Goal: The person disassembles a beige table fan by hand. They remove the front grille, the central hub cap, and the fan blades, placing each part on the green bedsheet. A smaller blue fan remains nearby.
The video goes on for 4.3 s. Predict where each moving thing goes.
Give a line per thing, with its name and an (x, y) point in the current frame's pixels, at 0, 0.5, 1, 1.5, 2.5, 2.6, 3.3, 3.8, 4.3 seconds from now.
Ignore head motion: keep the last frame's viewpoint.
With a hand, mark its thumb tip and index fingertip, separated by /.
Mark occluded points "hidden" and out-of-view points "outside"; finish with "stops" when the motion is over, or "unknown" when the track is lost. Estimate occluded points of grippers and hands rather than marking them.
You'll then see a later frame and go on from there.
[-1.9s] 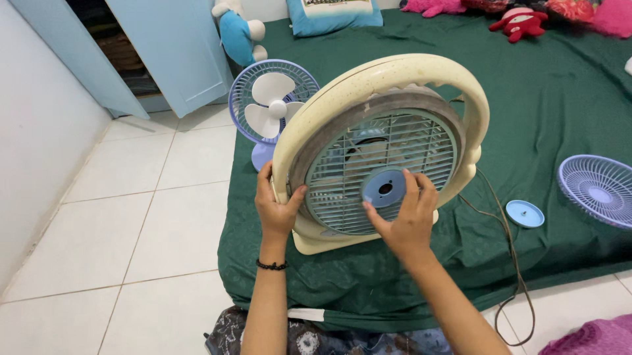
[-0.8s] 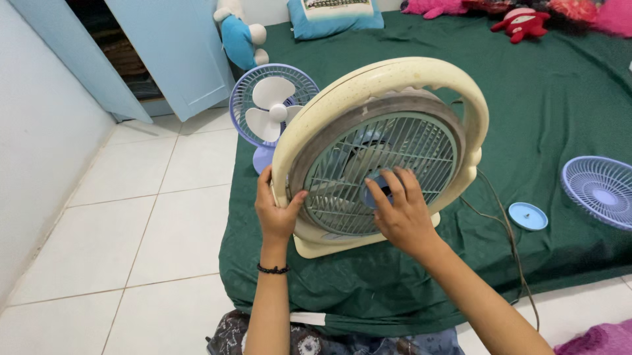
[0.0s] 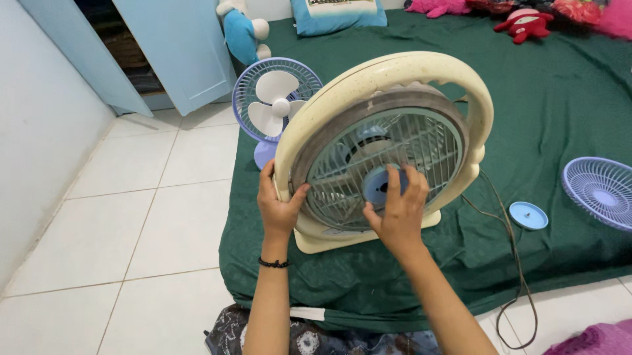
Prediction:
right hand: (369, 203)/(392, 167) (386, 198)/(368, 176) (371, 202)/(403, 174) (362, 201)/(398, 168) (368, 206)/(412, 176) (363, 203)/(410, 172) (384, 207)/(373, 177) (366, 202)/(412, 171) (367, 204)/(397, 169)

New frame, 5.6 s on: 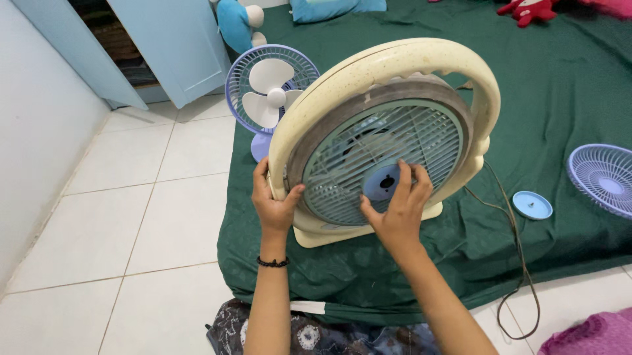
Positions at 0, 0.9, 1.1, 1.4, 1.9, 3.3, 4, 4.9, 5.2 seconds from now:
left hand: (306, 186)/(269, 157) (304, 180)/(270, 156) (309, 178)/(273, 151) (316, 152)/(270, 126) (312, 148)/(272, 126) (310, 151)/(268, 128) stops
right hand: (364, 197)/(402, 161) (377, 205)/(380, 173) (366, 187)/(406, 157) (363, 184)/(398, 152) (375, 196)/(366, 168) (386, 194)/(358, 173) (362, 191)/(406, 155) (386, 195)/(396, 157) (483, 120)/(489, 105)

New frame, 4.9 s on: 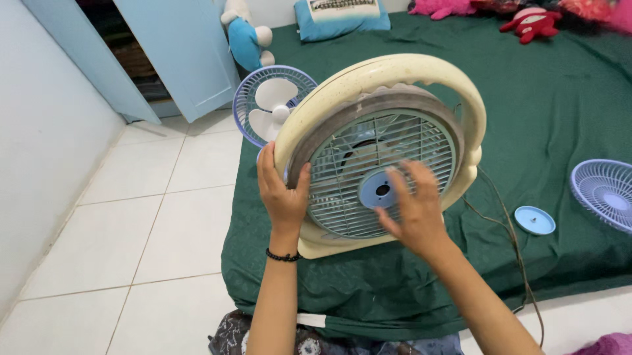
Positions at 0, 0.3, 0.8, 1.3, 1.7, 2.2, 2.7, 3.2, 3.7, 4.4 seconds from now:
left hand: (309, 164)/(270, 143) (307, 162)/(270, 140) (301, 156)/(269, 132) (371, 217)/(385, 177) (375, 212)/(369, 177) (403, 203)/(346, 200) (385, 218)/(388, 182) (369, 209)/(390, 178) (391, 206)/(363, 181) (381, 218)/(399, 186)
right hand: (384, 206)/(393, 169) (478, 135)/(485, 120) (474, 148)/(507, 125) (453, 145)/(500, 114) (451, 147)/(499, 114) (453, 154)/(499, 119) (452, 153)/(496, 119) (454, 154)/(497, 120) stops

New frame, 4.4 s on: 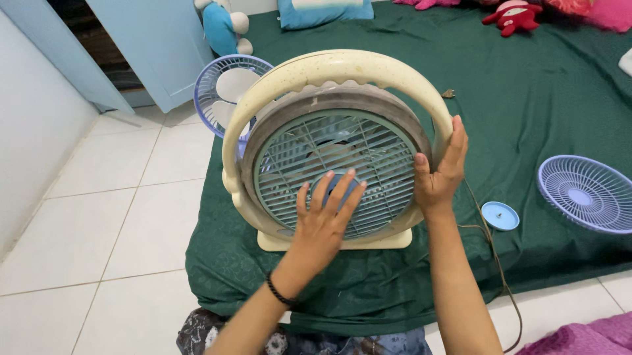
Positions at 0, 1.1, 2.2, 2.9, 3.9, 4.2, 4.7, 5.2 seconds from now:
left hand: (344, 216)/(359, 184) (369, 199)/(319, 180) (342, 210)/(344, 178) (367, 207)/(316, 175) (338, 211)/(348, 178) (354, 208)/(328, 176) (340, 211)/(346, 176) (334, 205)/(350, 174)
right hand: (417, 155)/(458, 118) (419, 158)/(463, 122) (430, 154)/(459, 123) stops

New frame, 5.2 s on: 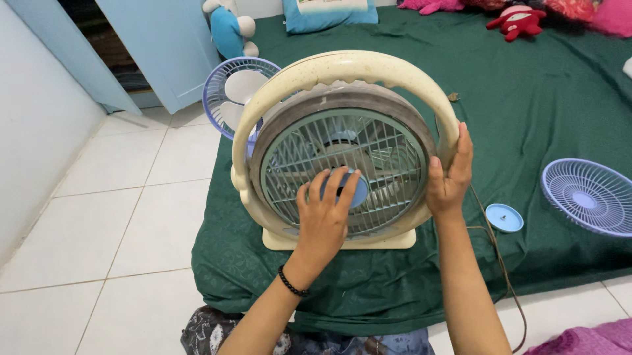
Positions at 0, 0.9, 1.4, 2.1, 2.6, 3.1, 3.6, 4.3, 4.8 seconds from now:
light blue slatted fan grille: (344, 177) (343, 176) (344, 174) (342, 174) (342, 175) (344, 183) (336, 193) (312, 214) (371, 230)
left hand: (339, 204)/(356, 172) (366, 200)/(329, 175) (357, 214)/(341, 173) (333, 203)/(351, 168) (348, 208)/(340, 173) (359, 211)/(325, 185) (352, 224)/(316, 196) (332, 245)/(293, 216) (377, 270)/(348, 231)
right hand: (433, 158)/(463, 125) (434, 157)/(462, 124) (436, 157)/(464, 124) (437, 156)/(467, 125) (436, 157)/(464, 126) (441, 159)/(465, 125) (445, 162)/(462, 125) (445, 168)/(475, 134) (454, 262)/(450, 241)

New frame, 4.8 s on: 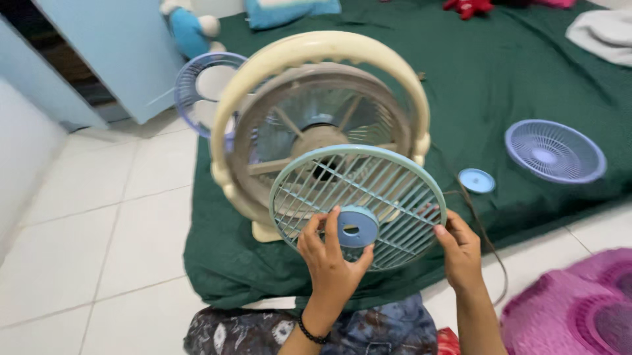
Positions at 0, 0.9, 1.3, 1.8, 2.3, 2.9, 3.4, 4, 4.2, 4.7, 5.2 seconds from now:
light blue slatted fan grille: (357, 208) (615, 199) (572, 160) (488, 148) (486, 146) (488, 140) stops
small blue hub cap: (476, 180) (476, 180) (476, 180) (476, 180) (476, 180) (476, 180) (472, 176) (485, 167) stops
left hand: (368, 245)/(335, 209) (424, 224)/(404, 193) (420, 209)/(402, 185) (407, 201)/(392, 178) (401, 199)/(389, 181) (401, 199)/(389, 180) (401, 199)/(389, 180) (399, 199)/(389, 180) (400, 199)/(389, 181) (432, 205)/(430, 184) (430, 205)/(426, 184)
right hand: (438, 227)/(432, 209) outside (584, 209)/(588, 199) (480, 187)/(481, 173) (463, 183)/(466, 168) (471, 182)/(475, 169) (473, 186)/(476, 181) (484, 175)/(486, 171) (482, 176)/(486, 171) (539, 167)/(559, 150) (543, 161)/(553, 156)

